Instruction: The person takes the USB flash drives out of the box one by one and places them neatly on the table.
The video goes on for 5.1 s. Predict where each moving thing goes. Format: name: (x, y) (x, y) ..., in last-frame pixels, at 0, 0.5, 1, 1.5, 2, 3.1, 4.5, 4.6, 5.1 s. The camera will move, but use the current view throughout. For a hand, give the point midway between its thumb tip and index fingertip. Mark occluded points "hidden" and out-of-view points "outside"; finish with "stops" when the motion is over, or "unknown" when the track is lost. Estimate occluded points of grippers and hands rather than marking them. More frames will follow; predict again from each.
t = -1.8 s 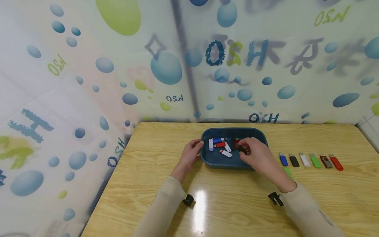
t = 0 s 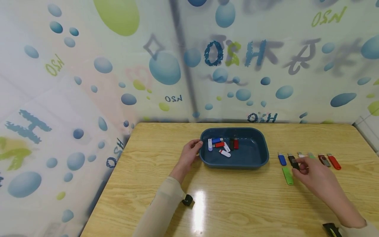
black USB flash drive: (296, 166) (299, 173) (299, 175) stops
right hand: (291, 167) (295, 172) (295, 176) (295, 178) (295, 170) (224, 150) (219, 156) stops

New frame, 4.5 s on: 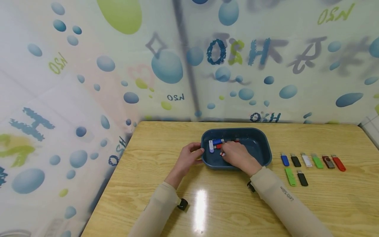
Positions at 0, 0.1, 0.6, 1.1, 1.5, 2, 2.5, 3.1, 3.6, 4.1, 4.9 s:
white USB flash drive with red trim: (223, 154) (223, 154) (225, 153) (231, 149) (238, 149) (255, 150) (276, 151) (302, 158) (314, 162) (316, 171) (315, 175)
right hand: (221, 155) (221, 156) (220, 153) (226, 149) (233, 149) (249, 149) (270, 151) (297, 157) (311, 163) (313, 170) (311, 175)

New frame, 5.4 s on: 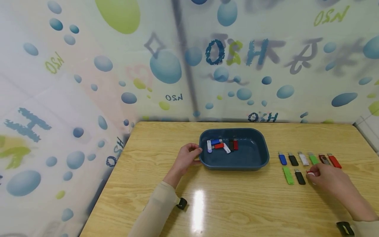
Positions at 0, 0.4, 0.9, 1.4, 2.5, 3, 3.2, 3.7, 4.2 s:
right hand: (308, 175) (307, 176) (309, 164) (278, 152) (221, 145) (219, 145) (220, 145) (220, 148) (223, 149)

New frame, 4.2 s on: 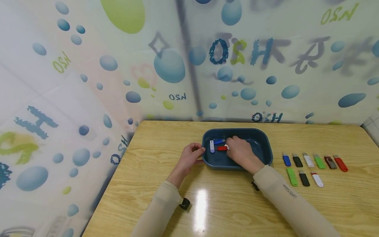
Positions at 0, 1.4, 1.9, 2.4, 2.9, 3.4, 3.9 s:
white USB flash drive: (227, 147) (254, 145) (268, 146) (285, 149) (304, 153) (318, 160) (327, 166)
right hand: (227, 149) (248, 145) (262, 146) (278, 148) (298, 153) (315, 161) (324, 166)

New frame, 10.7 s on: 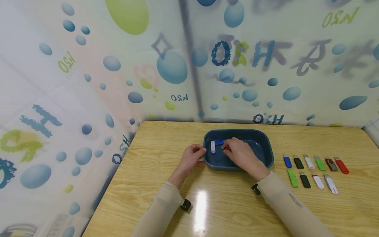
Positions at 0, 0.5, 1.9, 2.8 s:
red USB flash drive: (226, 147) (238, 144) (284, 150) (314, 161)
right hand: (221, 150) (232, 147) (278, 152) (309, 162)

